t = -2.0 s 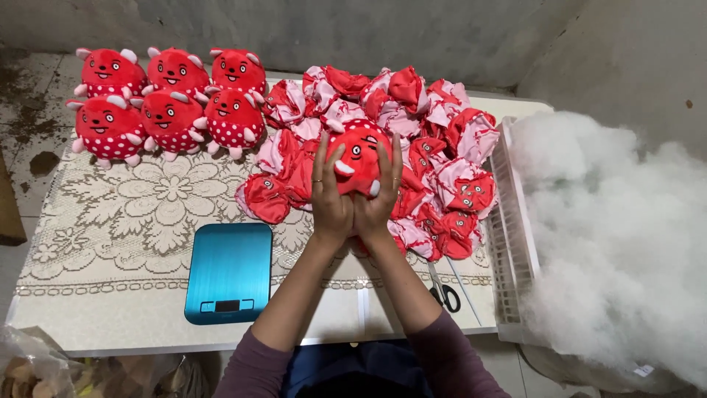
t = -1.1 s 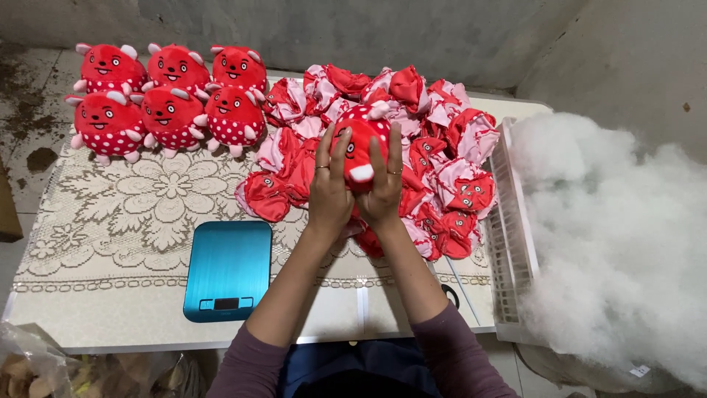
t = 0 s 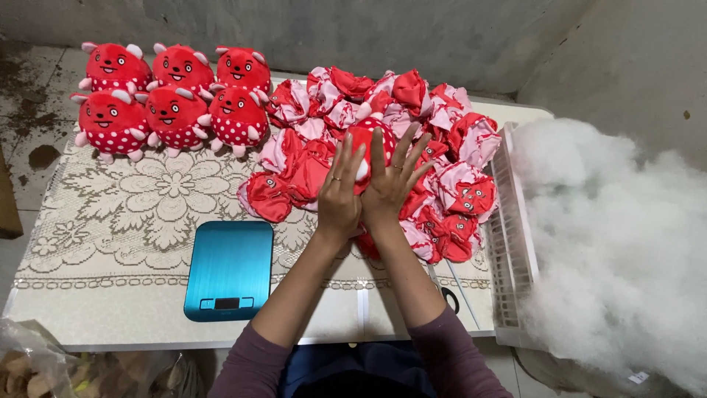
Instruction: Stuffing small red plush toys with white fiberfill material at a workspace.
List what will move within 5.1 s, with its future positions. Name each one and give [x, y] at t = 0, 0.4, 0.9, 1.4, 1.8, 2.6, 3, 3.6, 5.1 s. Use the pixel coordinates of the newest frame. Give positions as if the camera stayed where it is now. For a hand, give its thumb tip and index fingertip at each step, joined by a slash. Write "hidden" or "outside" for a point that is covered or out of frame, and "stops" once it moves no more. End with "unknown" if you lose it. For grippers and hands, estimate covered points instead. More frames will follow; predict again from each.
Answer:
red polka-dot plush toy: [367, 150] [361, 156] [355, 160] [356, 175] [361, 183] [360, 188] [360, 188] [366, 188] [354, 171]
thin wisp of white fiberfill: hidden hidden hidden hidden hidden hidden [350, 170] [377, 159] hidden
left hand: [352, 171]/[365, 146] [356, 174]/[367, 154] [337, 170]/[342, 133] [356, 193]/[348, 147] [322, 179]/[323, 156] [309, 179]/[310, 159] [343, 202]/[340, 170] [366, 218]/[370, 173] [347, 167]/[336, 135]
right hand: [378, 154]/[376, 127] [367, 154]/[362, 134] [353, 167]/[355, 149] [356, 174]/[350, 161] [352, 207]/[342, 173] [319, 200]/[314, 189] [353, 171]/[357, 151] [390, 172]/[387, 161] [353, 185]/[351, 165]

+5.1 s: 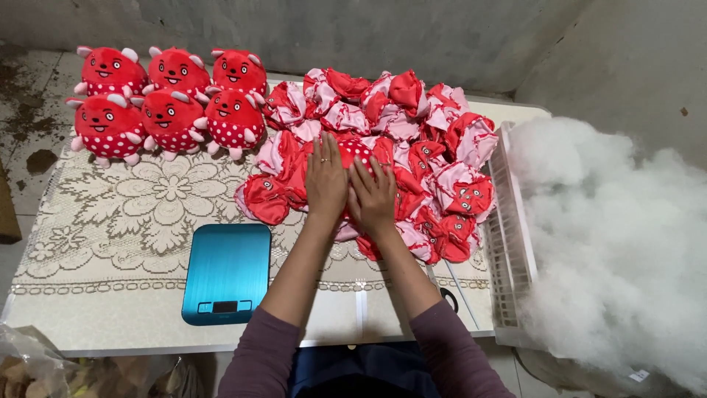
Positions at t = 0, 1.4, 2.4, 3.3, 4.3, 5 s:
red polka-dot plush toy: [351, 171] [358, 178] [357, 181] [358, 182] [383, 190] [383, 190]
left hand: [345, 167]/[333, 135] [350, 187]/[354, 159] [342, 189]/[343, 159] [350, 178]/[355, 151] [412, 201]/[410, 149] [524, 255]/[547, 202]
right hand: [351, 185]/[348, 165] [355, 167]/[352, 151] [355, 194]/[353, 157] [358, 190]/[356, 158] [421, 189]/[433, 159] [549, 203]/[568, 183]

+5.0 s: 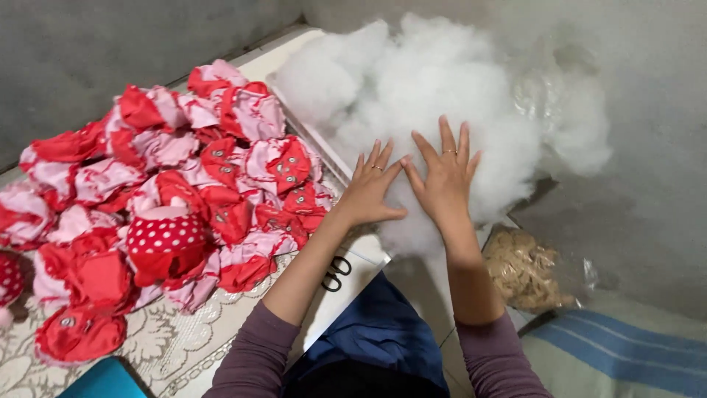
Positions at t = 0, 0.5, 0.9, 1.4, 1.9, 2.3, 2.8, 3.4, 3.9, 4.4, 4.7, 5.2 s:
handful of white fiberfill: hidden hidden hidden hidden hidden hidden [465, 215] [428, 186] [348, 155] [231, 136] [225, 145] [207, 136]
left hand: [405, 217]/[408, 159] [405, 176]/[406, 139] [408, 206]/[422, 165] [422, 205]/[441, 152] [438, 201]/[443, 184] [463, 242]/[474, 180] [442, 204]/[452, 205] [396, 174]/[399, 170] [331, 151]/[327, 135] [241, 138]/[227, 109] [260, 182]/[260, 158] [262, 173]/[241, 141]
right hand: [404, 163]/[413, 138] [426, 156]/[414, 137] [430, 162]/[421, 143] [438, 197]/[456, 170] [478, 190]/[474, 172] [481, 213]/[484, 171] [476, 195]/[466, 176] [470, 193]/[477, 183] [426, 182]/[446, 152] [264, 170]/[311, 123] [288, 174]/[287, 165] [268, 168]/[272, 158]

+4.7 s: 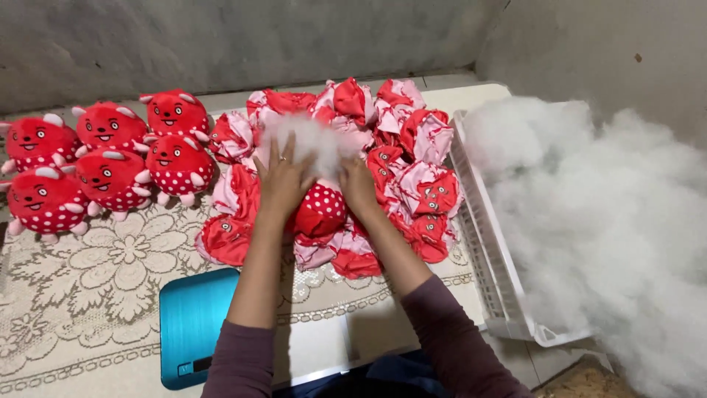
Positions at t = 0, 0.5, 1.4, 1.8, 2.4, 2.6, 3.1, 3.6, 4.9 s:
red polka-dot plush toy: [318, 208] [318, 208] [318, 208] [318, 208] [283, 214] [280, 211] [274, 194] [286, 190] [272, 191]
handful of white fiberfill: [307, 144] [277, 135] [235, 152] [229, 157] [205, 163] stops
small tuft of white fiberfill: hidden hidden hidden [344, 134] [326, 152] [289, 187] [280, 214] hidden hidden
left hand: [315, 180]/[315, 156] [317, 171]/[296, 140] [295, 183]/[295, 173] [288, 183]/[284, 172] [293, 231]/[292, 193] [283, 214]/[279, 195] [266, 188]/[248, 159] [292, 194]/[283, 169] [269, 191]/[256, 166]
right hand: [337, 171]/[334, 163] [319, 166]/[321, 156] [306, 177]/[301, 171] [341, 146]/[344, 135] [323, 149]/[318, 143] [279, 185]/[275, 172] [282, 211]/[271, 204] [288, 167]/[286, 160] [278, 185]/[273, 179]

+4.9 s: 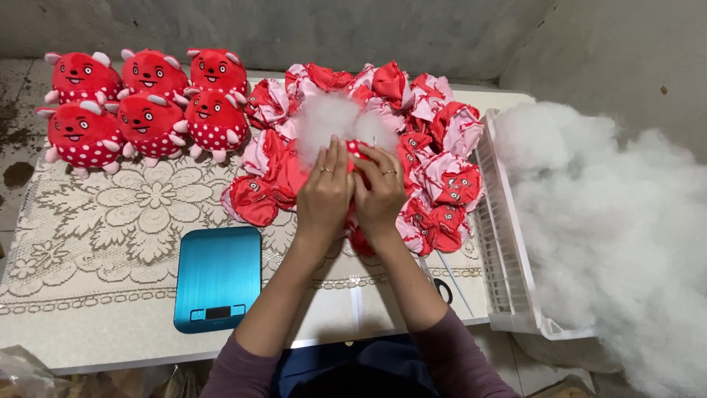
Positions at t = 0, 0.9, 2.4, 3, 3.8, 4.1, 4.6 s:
red polka-dot plush toy: [352, 171] [334, 154] [351, 159] [355, 158] [354, 160] [351, 156] [346, 182]
left hand: [346, 171]/[344, 144] [321, 154]/[326, 126] [361, 178]/[328, 133] [362, 182]/[357, 152] [369, 179]/[379, 165] [333, 169]/[336, 138] [328, 186]/[331, 141]
right hand: [354, 168]/[353, 161] [342, 183]/[345, 151] [362, 164]/[369, 166] [357, 161]/[365, 137] [366, 155]/[363, 147] [350, 160]/[370, 134] [364, 201]/[350, 157]

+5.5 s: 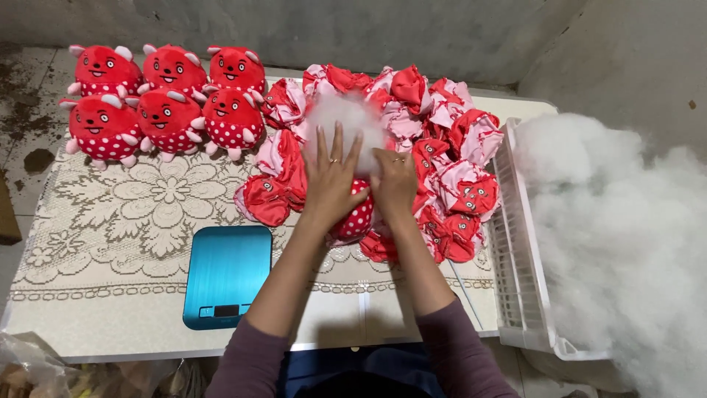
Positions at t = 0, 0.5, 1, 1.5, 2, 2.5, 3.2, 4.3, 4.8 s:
red polka-dot plush toy: [347, 210] [347, 210] [347, 210] [355, 200] [351, 202] [359, 199] [377, 172] [370, 164] [377, 162]
handful of white fiberfill: [342, 128] [349, 132] [352, 135] [362, 139] stops
small tuft of white fiberfill: hidden [382, 162] [440, 140] [436, 160] [362, 185] [356, 201] [364, 184] hidden hidden
left hand: [364, 191]/[361, 134] [365, 157]/[363, 155] [366, 171]/[364, 139] [329, 203]/[344, 178] [343, 195]/[347, 179] [345, 195]/[355, 174] [361, 169]/[361, 130] [351, 175]/[343, 131] [370, 180]/[367, 147]
right hand: [375, 176]/[374, 153] [387, 166]/[380, 156] [436, 147]/[445, 135] [421, 166]/[439, 167] [357, 186]/[360, 175] [365, 209]/[356, 203] [375, 201]/[367, 186] [364, 197]/[360, 186] [373, 146]/[392, 130]

